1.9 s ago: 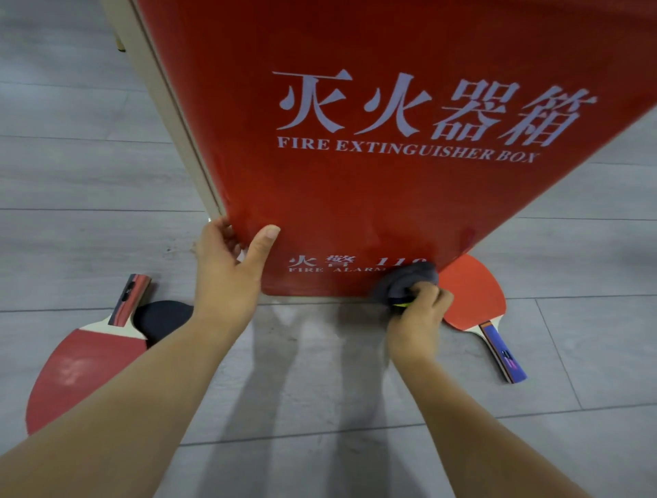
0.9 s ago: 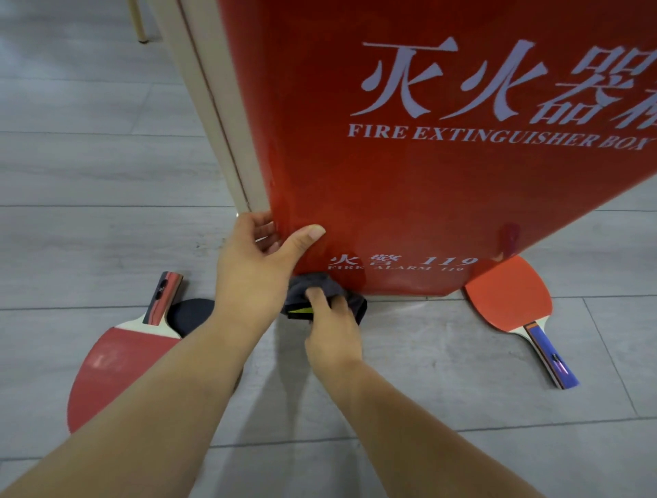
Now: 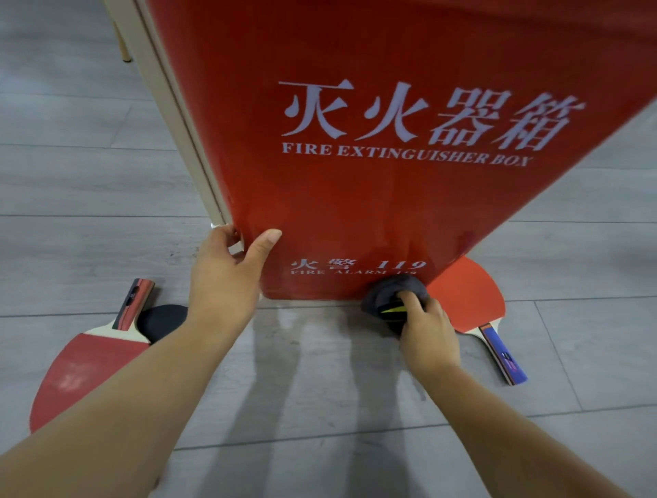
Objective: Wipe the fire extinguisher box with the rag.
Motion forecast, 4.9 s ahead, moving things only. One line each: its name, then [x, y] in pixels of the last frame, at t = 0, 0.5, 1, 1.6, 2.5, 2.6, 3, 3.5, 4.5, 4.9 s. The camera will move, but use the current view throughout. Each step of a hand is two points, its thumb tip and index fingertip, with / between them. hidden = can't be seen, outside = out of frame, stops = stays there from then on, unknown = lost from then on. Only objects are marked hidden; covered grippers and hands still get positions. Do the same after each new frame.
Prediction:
red fire extinguisher box: [380, 144] [380, 144] [380, 144] [380, 144] [374, 91] [379, 90] [380, 94] [369, 81] [442, 142] [463, 165]
dark gray and yellow rag: [394, 300] [415, 296] [567, 207] outside outside outside outside outside outside outside
left hand: [270, 223]/[251, 216] [287, 209]/[271, 222] outside outside outside outside outside outside unknown
right hand: [412, 327]/[401, 292] [458, 326]/[434, 280] [625, 174]/[646, 89] outside outside outside outside outside outside unknown

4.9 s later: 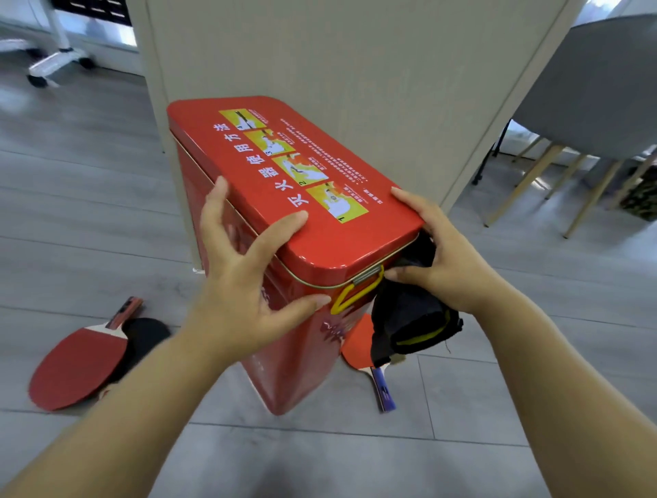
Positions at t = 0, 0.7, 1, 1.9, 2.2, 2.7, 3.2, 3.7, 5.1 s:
red fire extinguisher box: [287, 246] [256, 254] [222, 258] [231, 270] stops
dark gray and yellow rag: [411, 308] [339, 360] [281, 386] [318, 378] [218, 279] [203, 289] [200, 307] [235, 338] [231, 383]
left hand: [330, 299]/[305, 218] [214, 326]/[199, 204] [125, 331]/[147, 202] [165, 313]/[139, 201] [126, 331]/[111, 203] [63, 238]/[125, 202] [55, 231]/[120, 198] [76, 233]/[121, 203] [157, 305]/[121, 223]
right hand: [385, 274]/[391, 190] [316, 295]/[332, 205] [264, 313]/[293, 217] [317, 316]/[373, 270] [199, 276]/[230, 199] [149, 336]/[139, 273] [164, 319]/[112, 294] [209, 360]/[150, 354] [222, 396]/[191, 379]

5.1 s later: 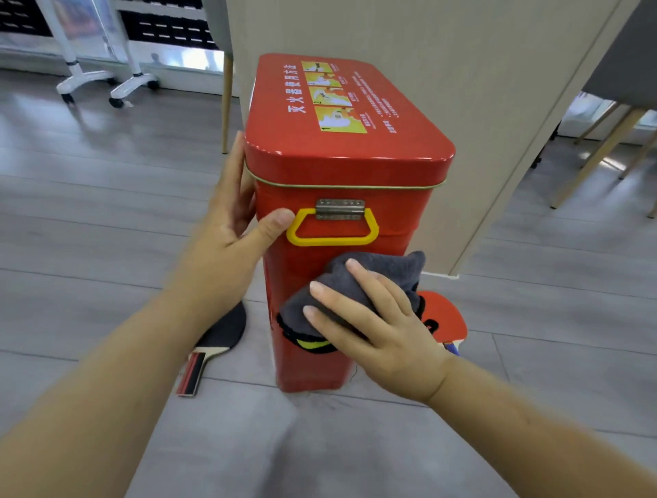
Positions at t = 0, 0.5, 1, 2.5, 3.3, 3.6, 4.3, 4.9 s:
dark gray and yellow rag: [347, 298] [321, 313] [309, 305] [348, 369] [320, 371] [323, 376] [324, 379] [351, 378]
left hand: [290, 207]/[253, 137] [290, 212]/[274, 161] [288, 213]/[263, 161] [293, 294]/[267, 246] [290, 316]/[277, 284] [290, 316]/[277, 287] [292, 315]/[281, 291] [291, 313]/[275, 290]
right hand: [338, 312]/[311, 291] [302, 330]/[273, 322] [292, 315]/[269, 307] [342, 374]/[319, 371] [297, 391]/[285, 388] [304, 396]/[297, 388] [305, 397]/[299, 389] [335, 390]/[320, 380]

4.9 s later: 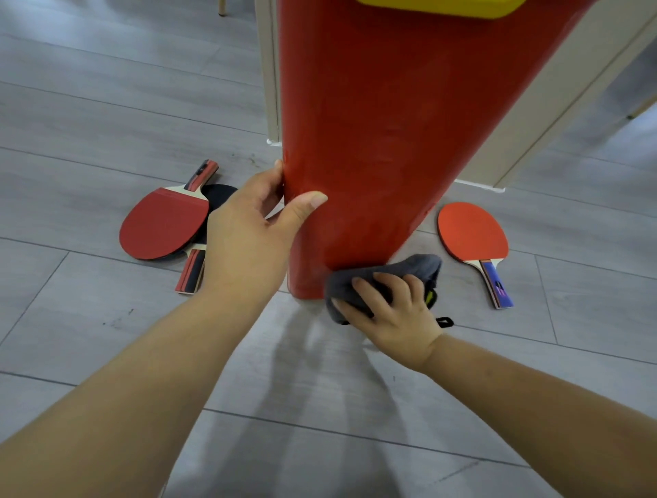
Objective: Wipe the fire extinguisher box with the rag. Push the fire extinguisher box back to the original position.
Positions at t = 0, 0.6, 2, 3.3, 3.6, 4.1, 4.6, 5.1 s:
red fire extinguisher box: [390, 123] [390, 123] [390, 123] [390, 123] [390, 123] [390, 123] [343, 25] [295, 6]
dark gray and yellow rag: [382, 287] [422, 300] hidden [568, 362] [569, 431] hidden hidden hidden
right hand: [361, 299]/[344, 287] [405, 322]/[382, 302] unknown

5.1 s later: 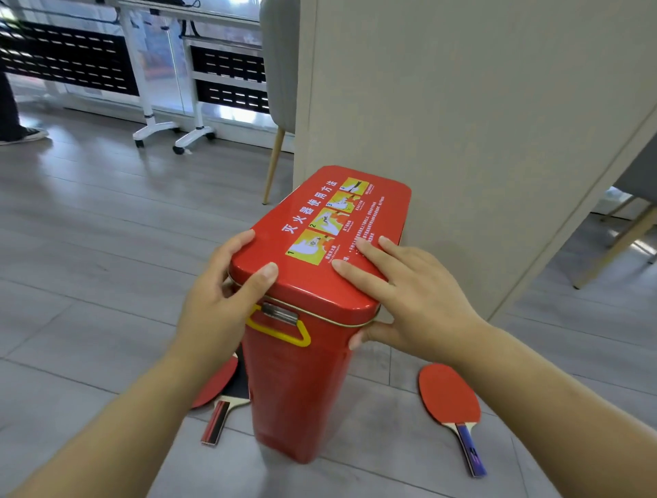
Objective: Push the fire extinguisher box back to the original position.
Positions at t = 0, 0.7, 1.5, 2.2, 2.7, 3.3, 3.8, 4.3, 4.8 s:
red fire extinguisher box: [313, 298] [265, 284] [295, 283] [322, 292] [354, 308] [360, 306] [339, 315] stops
left hand: [284, 261]/[259, 228] [196, 223]/[201, 205] [296, 294]/[269, 254] [296, 298]/[269, 258] [283, 273]/[276, 226] [289, 268]/[280, 221] [289, 338]/[277, 303] outside outside
right hand: [346, 339]/[341, 260] [240, 313]/[267, 244] [387, 213]/[384, 190] [411, 223]/[412, 209] [436, 300]/[476, 256] [449, 299]/[486, 258] [469, 371]/[500, 322] outside outside

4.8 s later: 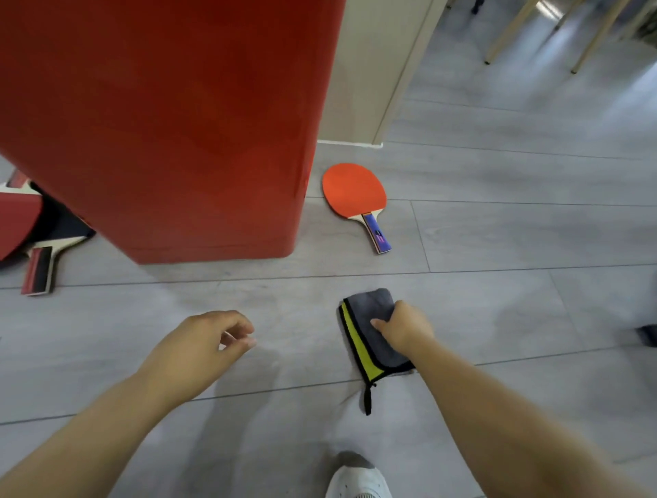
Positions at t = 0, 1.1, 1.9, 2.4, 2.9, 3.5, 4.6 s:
left hand: [254, 340]/[255, 340] [104, 262]/[122, 232] unknown
right hand: [376, 318]/[393, 317] [149, 290]/[161, 240] unknown

